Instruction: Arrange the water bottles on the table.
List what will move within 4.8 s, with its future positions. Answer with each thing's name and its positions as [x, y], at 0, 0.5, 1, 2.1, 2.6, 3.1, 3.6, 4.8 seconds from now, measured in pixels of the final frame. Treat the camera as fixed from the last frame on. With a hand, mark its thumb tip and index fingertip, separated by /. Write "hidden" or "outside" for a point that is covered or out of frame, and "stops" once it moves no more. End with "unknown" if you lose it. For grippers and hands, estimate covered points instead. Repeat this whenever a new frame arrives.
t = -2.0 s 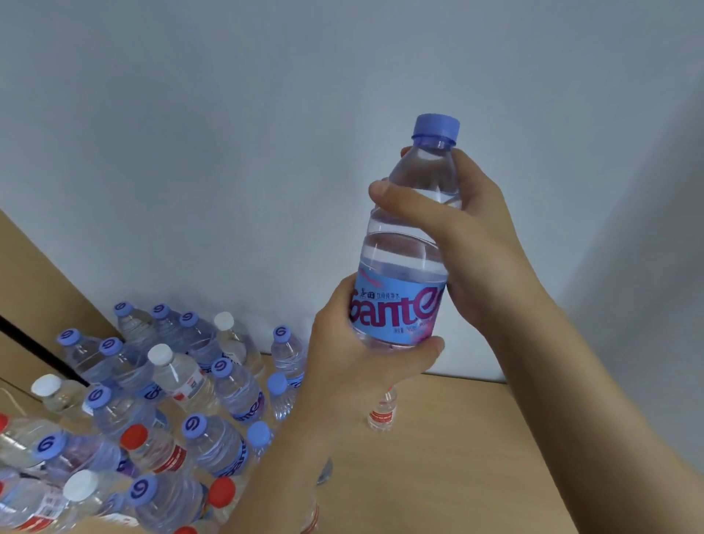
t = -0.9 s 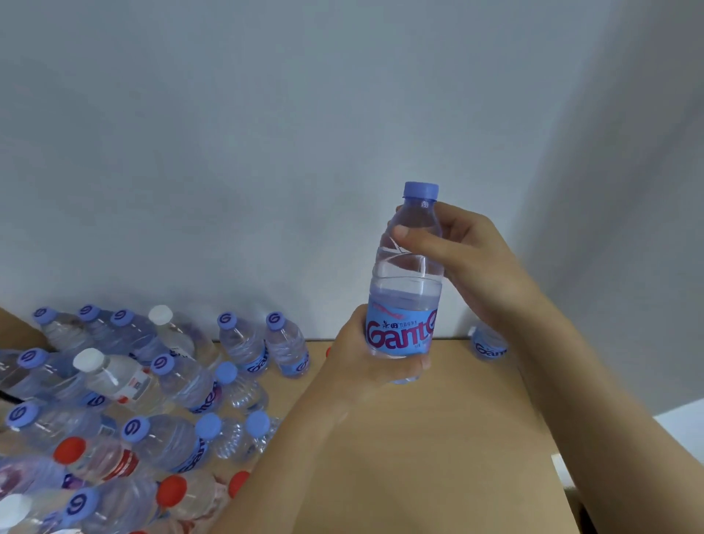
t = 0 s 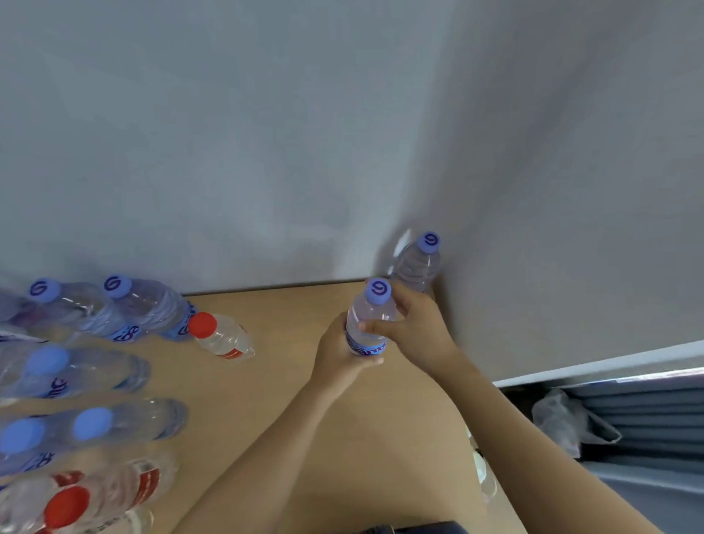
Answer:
Ganten water bottle with blue cap: [370, 319] [377, 309] [372, 275] stops
Ganten water bottle with blue cap: [154, 307] [154, 307] [154, 307] [154, 307] [154, 307] [154, 307] [152, 306] outside
left hand: [383, 359]/[369, 324] [384, 330]/[382, 319] [378, 290]/[369, 291] [230, 306]/[181, 265] outside [7, 384]/outside [33, 368]/outside outside
right hand: [369, 324]/[376, 310] [377, 319]/[373, 290] [372, 278]/[379, 258] [217, 256]/[232, 218] [18, 365]/[41, 314] [115, 314]/[146, 270] [111, 320]/[141, 284] unknown

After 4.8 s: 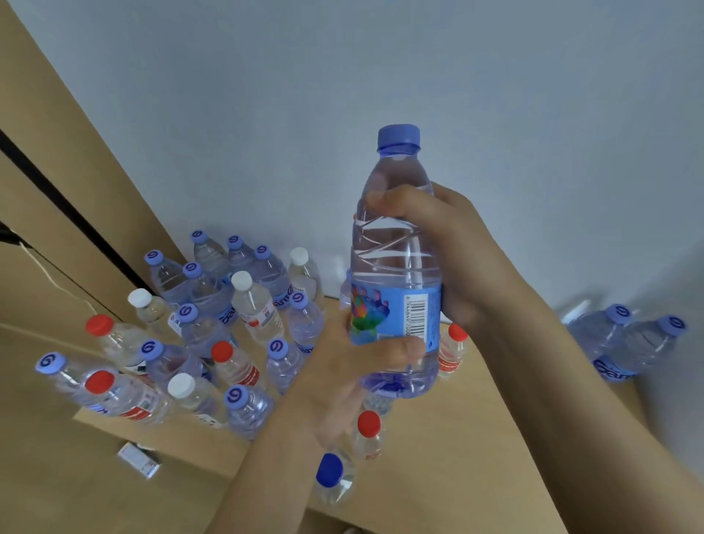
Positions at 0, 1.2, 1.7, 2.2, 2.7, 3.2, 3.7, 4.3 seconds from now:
Ganten water bottle with blue cap: [396, 264] [410, 242] [434, 243] [532, 271] [616, 320] [562, 371] [544, 381] [543, 353]
left hand: [434, 351]/[424, 312] [439, 349]/[427, 294] [458, 353]/[441, 289] [555, 368]/[540, 321] [623, 404]/[596, 359] [574, 427]/[547, 382] [553, 420]/[531, 381] [546, 376]/[550, 356]
right hand: [369, 208]/[373, 208] [396, 192]/[391, 165] [435, 181]/[422, 165] [551, 194]/[527, 196] [636, 265]/[623, 263] [572, 359]/[573, 349] [559, 383]/[560, 357] [552, 356]/[551, 322]

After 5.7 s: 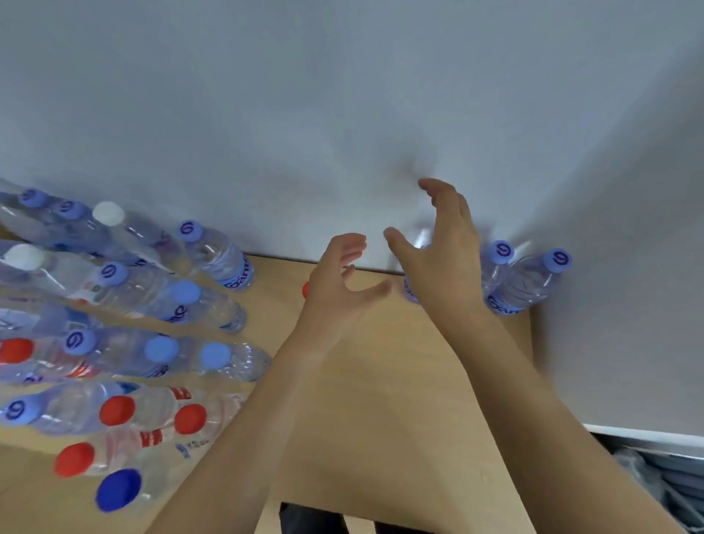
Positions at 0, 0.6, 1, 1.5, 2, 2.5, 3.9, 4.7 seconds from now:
Ganten water bottle with blue cap: [143, 292] [143, 292] [143, 292] [138, 294] outside outside [451, 339] [521, 355]
left hand: [391, 285]/[368, 243] [127, 329]/[78, 297] [54, 332]/[20, 303] [17, 334]/outside [69, 330]/[24, 275] outside [449, 420]/[442, 370] [514, 407]/[500, 359]
right hand: [392, 228]/[420, 183] [169, 288]/[189, 240] [100, 291]/[124, 250] [118, 309]/[146, 267] outside/[11, 230] outside [465, 266]/[458, 262] [525, 353]/[538, 327]

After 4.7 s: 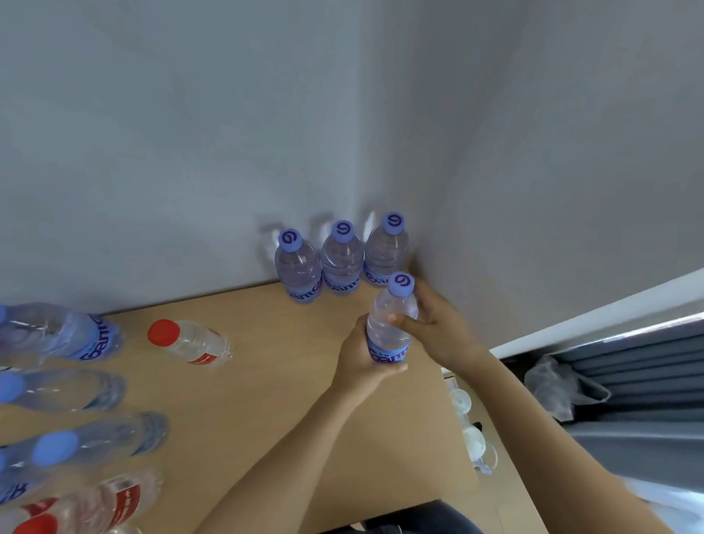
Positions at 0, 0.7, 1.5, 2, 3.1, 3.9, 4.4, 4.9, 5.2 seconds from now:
Ganten water bottle with blue cap: [391, 318] [393, 305] [393, 293] [396, 287] stops
left hand: [407, 366]/[386, 327] [404, 322]/[391, 296] [391, 327]/[364, 295] [273, 340]/[243, 305] outside outside outside unknown
right hand: [390, 315]/[391, 289] [396, 305]/[397, 263] [391, 297]/[394, 248] [275, 283]/[282, 222] outside outside unknown

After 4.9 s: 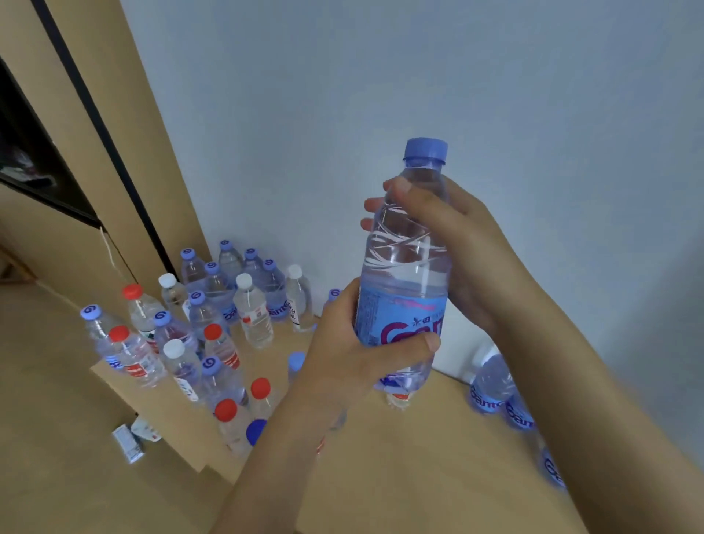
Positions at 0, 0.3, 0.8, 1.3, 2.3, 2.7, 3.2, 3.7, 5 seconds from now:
Ganten water bottle with blue cap: [405, 268] [458, 278] [500, 318] [543, 359] [520, 472] [523, 455] [530, 434] [534, 426] [523, 424]
left hand: [434, 352]/[409, 297] [481, 365]/[458, 309] [532, 411]/[493, 345] [554, 440]/[529, 376] [520, 516]/[517, 472] [522, 489]/[517, 451] [527, 462]/[520, 427] [535, 451]/[526, 432] [296, 330]/[280, 302]
right hand: [395, 189]/[384, 192] [455, 191]/[434, 192] [495, 229]/[488, 233] [535, 291]/[534, 292] [516, 467]/[528, 449] [518, 456]/[532, 427] [520, 429]/[549, 411] [524, 423]/[551, 408] [331, 312]/[353, 290]

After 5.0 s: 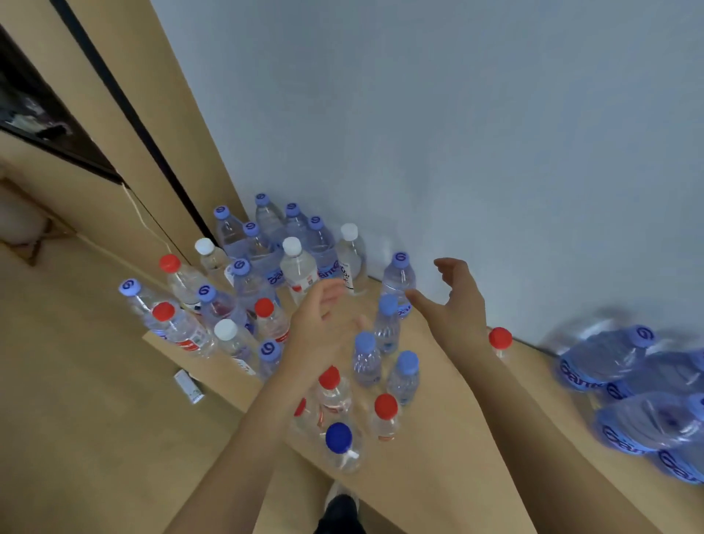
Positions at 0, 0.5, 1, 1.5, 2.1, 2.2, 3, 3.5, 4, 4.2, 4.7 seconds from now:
Ganten water bottle with blue cap: [398, 282] [398, 282] [397, 284] [429, 225] [531, 230] [540, 239] [608, 229] [634, 228] [642, 229] [656, 217] [678, 259]
left hand: [368, 315]/[347, 281] [362, 294]/[352, 264] [363, 287]/[357, 258] [413, 275]/[407, 230] [528, 319]/[517, 247] [542, 342]/[547, 275] [625, 340]/[631, 273] [633, 349]/[655, 275] [636, 352]/[629, 278] [648, 354]/[632, 267] [680, 393]/[672, 318]
right hand: [409, 290]/[434, 261] [387, 274]/[417, 257] [381, 275]/[398, 265] [419, 191]/[430, 188] [529, 146]/[539, 148] [550, 152]/[550, 147] [655, 111]/[634, 104] [675, 128]/[686, 92] [683, 134]/[699, 88] [675, 112]/outside outside

